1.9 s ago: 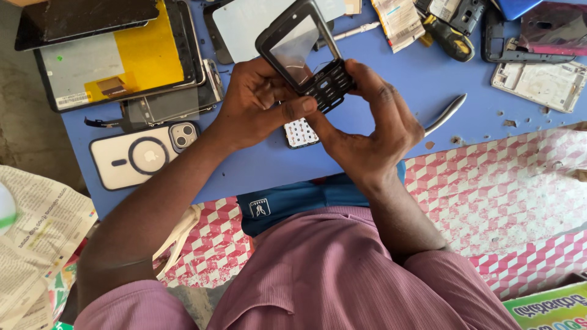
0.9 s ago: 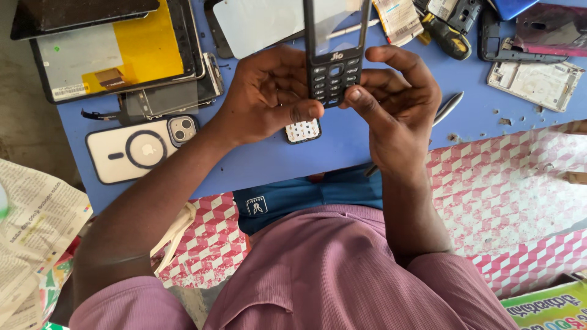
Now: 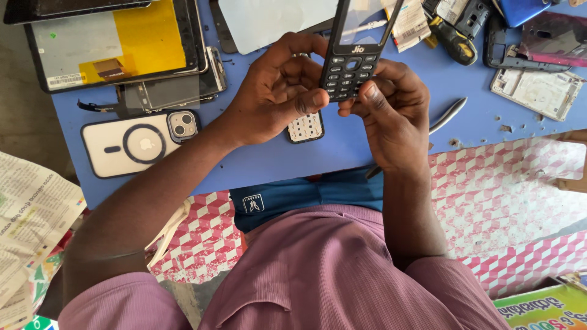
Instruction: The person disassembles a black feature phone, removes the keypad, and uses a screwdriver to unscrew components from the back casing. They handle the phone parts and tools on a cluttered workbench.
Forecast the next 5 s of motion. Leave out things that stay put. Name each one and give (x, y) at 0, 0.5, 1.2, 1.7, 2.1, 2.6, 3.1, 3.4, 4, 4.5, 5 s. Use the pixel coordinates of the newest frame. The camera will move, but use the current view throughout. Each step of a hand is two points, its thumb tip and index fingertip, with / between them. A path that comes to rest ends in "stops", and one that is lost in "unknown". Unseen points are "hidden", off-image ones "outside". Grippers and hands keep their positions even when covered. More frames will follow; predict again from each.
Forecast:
black phone front cover with keypad: (359, 43) (353, 52) (351, 57) (354, 63) (370, 48) (382, 46) (346, 66) (299, 77) (284, 95) (303, 114) (310, 99)
grey and white toothbrush: (435, 126) (435, 126) (435, 126) (435, 126) (435, 126) (435, 126) (435, 126) (435, 126) (435, 126) (377, 158) (391, 123)
left hand: (324, 99)/(324, 55) (324, 102)/(327, 55) (318, 104)/(326, 90) (320, 101)/(331, 89) (334, 79)/(347, 70) (347, 75)/(360, 70) (309, 90)/(323, 80) (270, 105)/(283, 91) (263, 130)/(266, 114) (290, 144)/(292, 134) (293, 139)/(293, 126)
right hand: (371, 85)/(365, 71) (363, 92)/(360, 72) (366, 94)/(354, 91) (362, 96)/(353, 96) (375, 81)/(364, 78) (394, 81)/(383, 76) (355, 106)/(335, 94) (312, 117)/(302, 104) (318, 133)/(327, 127) (367, 167)/(368, 163) (351, 139)/(354, 122)

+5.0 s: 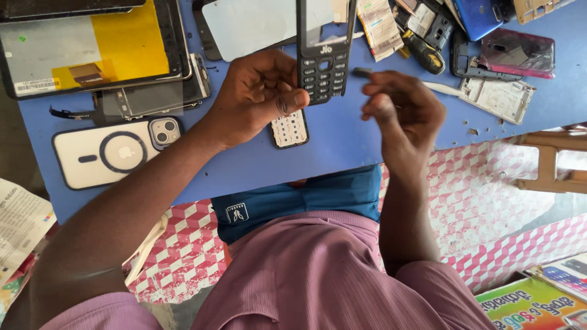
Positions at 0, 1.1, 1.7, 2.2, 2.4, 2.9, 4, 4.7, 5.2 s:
black phone front cover with keypad: (326, 44) outside (351, 77) (334, 55) (354, 30) outside outside outside outside
feature phone body with screen and white key contacts: (289, 121) (289, 121) (289, 121) (289, 121) (289, 121) (355, 36) (368, 67) (359, 68) (356, 66)
grey and white toothbrush: (415, 84) outside stops
left hand: (303, 100)/(302, 85) (368, 44)/(380, 6) unknown
right hand: (375, 98)/(376, 80) (419, 34)/(406, 24) (362, 109)/(355, 96) (353, 70)/(352, 39) (369, 47)/(376, 18) (386, 28)/outside outside outside outside

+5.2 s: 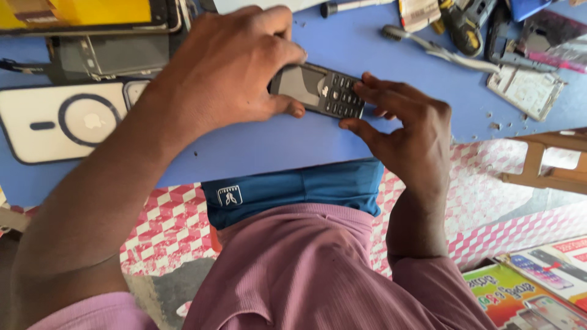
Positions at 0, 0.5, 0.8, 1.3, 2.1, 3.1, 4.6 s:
black phone front cover with keypad: (318, 90) (325, 89) (331, 100) (351, 98) (364, 93) (365, 76) (332, 90)
feature phone body with screen and white key contacts: (318, 91) (326, 78) (330, 88) (348, 87) (360, 88) (363, 75) (333, 75)
left hand: (298, 117)/(291, 65) (300, 108)/(302, 60) (308, 120)/(306, 78) (328, 119)/(336, 71) (324, 123)/(353, 62) (327, 105)/(354, 36) (342, 103)/(341, 68)
right hand: (340, 124)/(359, 84) (342, 111)/(388, 86) (368, 106)/(386, 86) (392, 93)/(404, 77) (419, 78)/(418, 67) (378, 108)/(418, 53) (362, 101)/(379, 68)

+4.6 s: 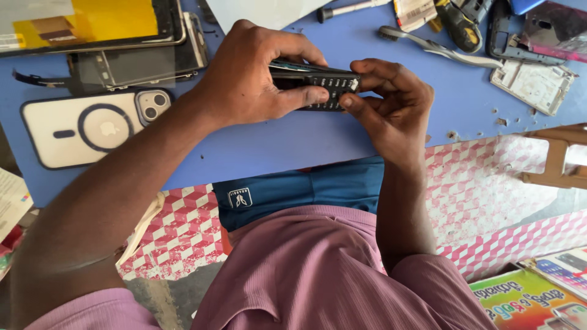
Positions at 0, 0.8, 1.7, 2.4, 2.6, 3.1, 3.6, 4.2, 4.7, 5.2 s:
black phone front cover with keypad: (315, 86) (312, 93) (325, 85) (325, 91) (324, 85) (323, 89) (331, 84) (337, 96) (335, 105) (344, 96)
feature phone body with screen and white key contacts: (314, 72) (313, 82) (330, 79) (338, 72) (340, 71) (329, 112) (329, 112) (343, 82) (338, 80) (340, 74)
left hand: (323, 97)/(320, 65) (324, 89)/(315, 77) (338, 88)/(323, 68) (332, 109)/(331, 79) (333, 102)/(332, 77) (331, 103)/(332, 82) (331, 102)/(326, 77) (331, 103)/(337, 85) (334, 123)/(342, 98) (341, 120)/(346, 89)
right hand: (344, 95)/(358, 63) (338, 104)/(351, 67) (355, 89)/(385, 60) (345, 100)/(369, 84) (346, 102)/(362, 83) (349, 105)/(353, 90) (362, 94)/(362, 88) (354, 119)/(350, 96) (353, 128)/(350, 110) (359, 117)/(361, 103)

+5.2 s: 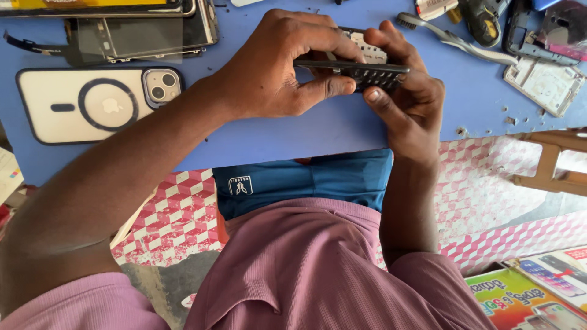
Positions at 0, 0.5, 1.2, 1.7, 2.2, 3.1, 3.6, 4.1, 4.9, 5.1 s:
black phone front cover with keypad: (353, 72) (357, 72) (353, 71) (361, 71) (357, 75) (365, 81) (390, 65) outside outside outside
left hand: (349, 95)/(357, 64) (347, 103)/(367, 70) (348, 81)/(361, 62) (362, 88)/(366, 66) (359, 92)/(350, 74) (368, 95)/(363, 76) (363, 86)/(376, 74) unknown
right hand: (366, 94)/(369, 81) (377, 87)/(380, 69) (382, 72)/(385, 63) (385, 73)/(384, 67) (384, 75)/(388, 69) (408, 89)/(419, 49) (420, 79)/(445, 57) outside outside outside

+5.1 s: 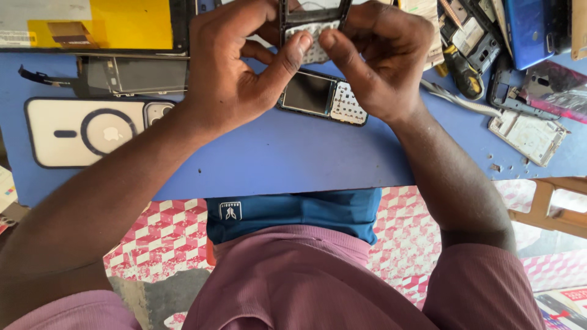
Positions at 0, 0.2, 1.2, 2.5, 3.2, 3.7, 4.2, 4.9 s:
black phone front cover with keypad: (314, 18) (319, 24) (319, 21) (322, 20) (320, 22) (326, 30) (326, 32) (318, 34)
left hand: (307, 39)/(295, 35) (311, 41)/(300, 35) (296, 31)/(306, 24) (313, 44)/(313, 18) (307, 44)/(290, 45) (310, 48)/(295, 58) (313, 59)/(292, 60) (311, 57)/(295, 52)
right hand: (332, 40)/(344, 37) (329, 47)/(345, 42) (335, 46)/(339, 37) (338, 40)/(348, 22) (323, 51)/(337, 32) (326, 49)/(344, 39) (329, 54)/(345, 42) (323, 55)/(339, 52)

